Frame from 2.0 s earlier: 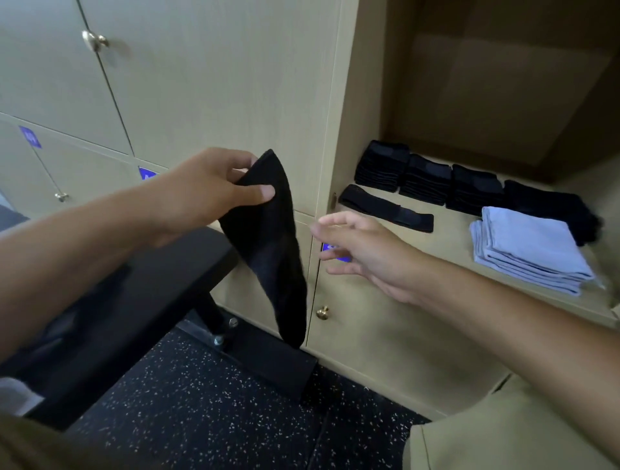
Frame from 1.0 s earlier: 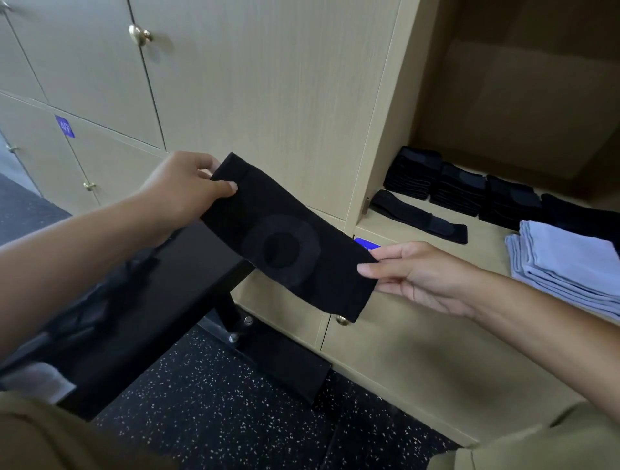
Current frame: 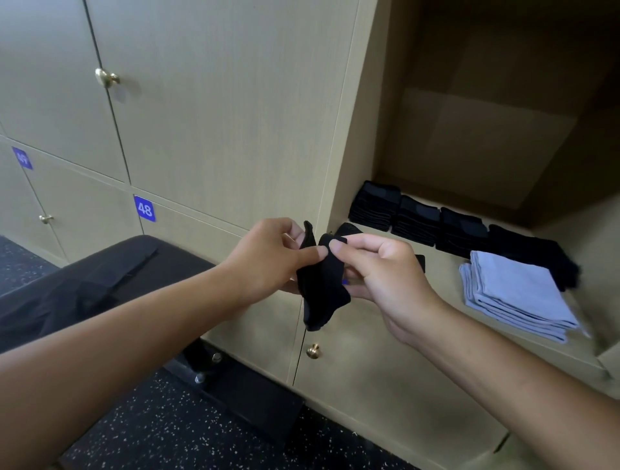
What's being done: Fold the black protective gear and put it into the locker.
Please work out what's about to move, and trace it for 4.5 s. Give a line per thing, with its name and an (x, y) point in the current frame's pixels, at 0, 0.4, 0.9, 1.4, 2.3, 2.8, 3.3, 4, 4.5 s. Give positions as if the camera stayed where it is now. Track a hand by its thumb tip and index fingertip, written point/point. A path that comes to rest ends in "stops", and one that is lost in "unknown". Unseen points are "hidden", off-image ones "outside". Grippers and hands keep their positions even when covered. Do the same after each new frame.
black knee sleeve with grey ring: (322, 278) (333, 274) (355, 265) (350, 284) (418, 234) (435, 240) (514, 211) (538, 212) (525, 218)
left hand: (322, 248)/(297, 252) (332, 226)/(319, 259) (336, 214)/(343, 248) (347, 249)/(342, 251) (384, 210)/(362, 196) (399, 230)/(383, 213) (427, 260)/(420, 240) (432, 277)/(427, 267) (428, 279)/(427, 267)
right hand: (333, 243)/(330, 244) (349, 231)/(338, 243) (361, 259)/(348, 233) (375, 255)/(358, 234) (441, 250)/(433, 236) (459, 232)/(483, 207) (529, 202)/(524, 174) (548, 208)/(539, 182) (541, 210)/(532, 191)

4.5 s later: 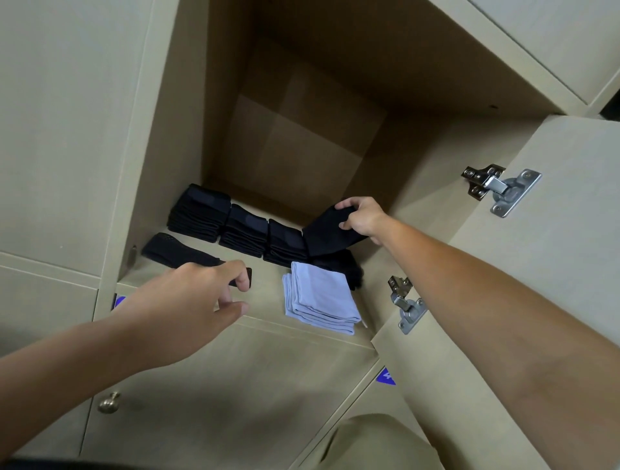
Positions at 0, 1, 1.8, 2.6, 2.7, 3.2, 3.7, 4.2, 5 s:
black knee sleeve with grey ring: (331, 233) (333, 253) (339, 260) stops
left hand: (249, 299)/(248, 285) (243, 311)/(244, 295) (179, 301)/(168, 298) outside outside outside outside outside outside
right hand: (341, 227)/(336, 210) (329, 239)/(337, 237) (300, 238)/(299, 249) (50, 343)/(41, 326) (8, 357)/(0, 336) outside outside outside outside

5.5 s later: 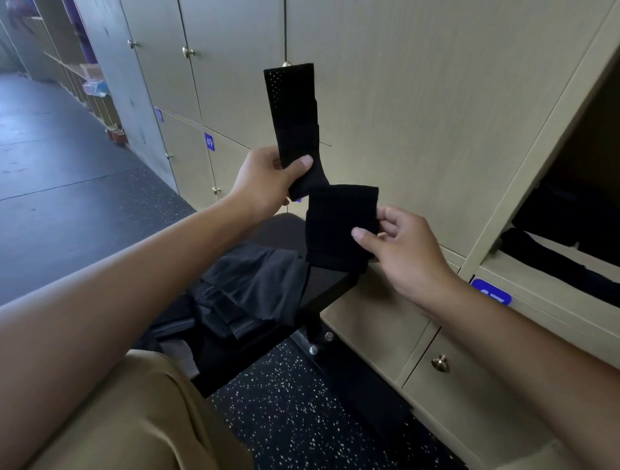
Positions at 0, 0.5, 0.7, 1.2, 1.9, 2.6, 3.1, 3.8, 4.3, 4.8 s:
narrow black velcro strap: (295, 131) (356, 186) (390, 204) (398, 292) (538, 258) outside (565, 259) (550, 258) (559, 258) (594, 258)
wide black wrist wrap: (341, 228) (412, 205) (440, 202) (446, 246) (419, 241) (451, 260) (445, 272) (443, 272) (450, 270) (466, 273)
left hand: (305, 157)/(307, 169) (360, 201)/(353, 225) (389, 212)/(385, 246) (448, 234)/(456, 253) (421, 214)/(436, 234) (458, 226)/(468, 249) (452, 238)/(461, 265) (453, 240)/(459, 267) (460, 235)/(467, 261) (482, 230)/(493, 250)
right hand: (354, 231)/(353, 215) (439, 214)/(423, 191) (466, 216)/(446, 193) (477, 250)/(457, 229) (571, 254)/(572, 235) outside (570, 237)/(554, 231) (543, 275)/(542, 244) (553, 249)/(557, 225) (514, 260)/(504, 251)

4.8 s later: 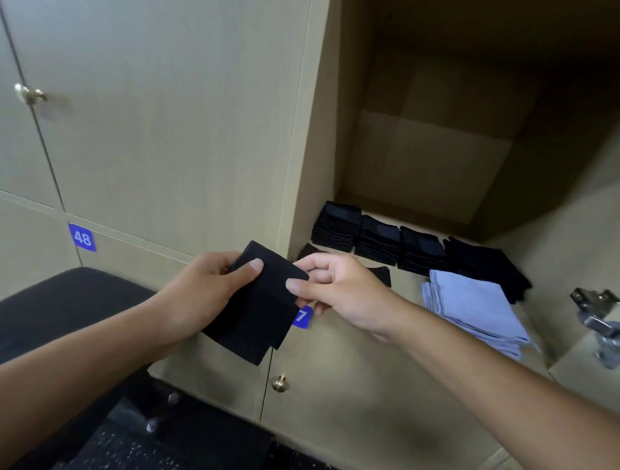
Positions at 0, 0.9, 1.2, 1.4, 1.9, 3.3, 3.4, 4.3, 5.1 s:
wide black wrist wrap: (257, 303) (294, 262) (304, 265) (308, 255) (302, 289) (394, 222) (388, 221) (381, 229) (377, 232)
left hand: (261, 261)/(275, 276) (260, 253)/(266, 246) (273, 288)/(278, 244) (288, 285)/(274, 225) (281, 271)/(273, 275) (298, 284)/(292, 279) (298, 285)/(290, 279) (289, 293)/(281, 287) (248, 295)/(238, 295)
right hand: (290, 282)/(288, 274) (331, 234)/(310, 265) (324, 258)/(324, 235) (334, 244)/(335, 233) (318, 246)/(327, 225) (403, 221)/(398, 212) (399, 222)/(392, 212) (381, 229)/(391, 224) (329, 268)/(327, 267)

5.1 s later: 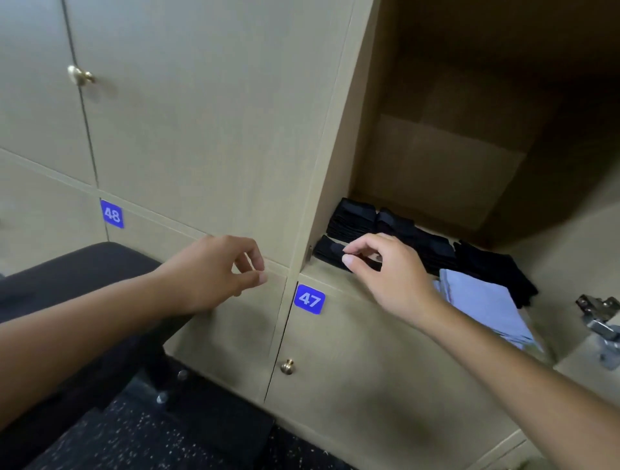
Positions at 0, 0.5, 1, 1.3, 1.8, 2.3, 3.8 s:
second black knee sleeve with grey ring: hidden (60, 351) (60, 351) (60, 351) (60, 345) (70, 303) (222, 296)
left hand: (271, 275)/(262, 274) (187, 277)/(180, 275) (84, 285)/(76, 278) (30, 315)/(12, 285) (20, 321)/outside (23, 274)/(7, 268) (225, 243)/(213, 258)
right hand: (347, 256)/(345, 256) (259, 284)/(262, 279) (171, 301)/(173, 288) (144, 329)/(161, 308) (132, 349)/(160, 331) (154, 290)/(156, 299) (238, 258)/(241, 258)

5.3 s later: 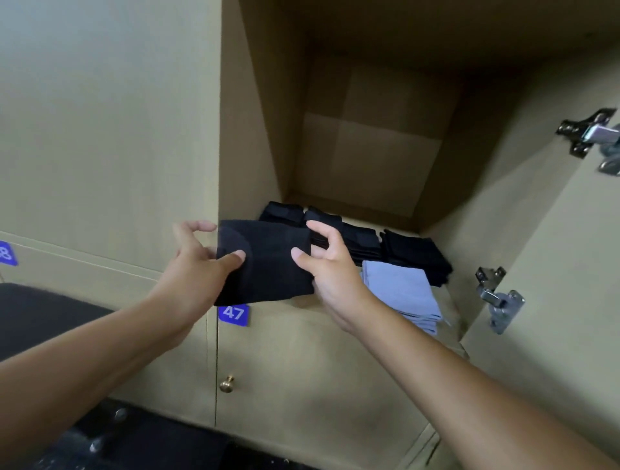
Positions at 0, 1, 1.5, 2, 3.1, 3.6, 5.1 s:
second black knee sleeve with grey ring: (265, 262) (321, 247) (406, 222) (414, 221) (413, 244) (395, 250) hidden
left hand: (238, 249)/(216, 228) (268, 270)/(270, 249) (279, 281)/(280, 268) (292, 297)/(292, 284) (289, 304)/(290, 289) (276, 302)/(275, 293) outside
right hand: (292, 252)/(304, 225) (344, 246)/(336, 219) (425, 218)/(417, 197) (433, 217)/(424, 201) (407, 228)/(418, 225) (384, 226)/(384, 233) (33, 368)/(40, 351)

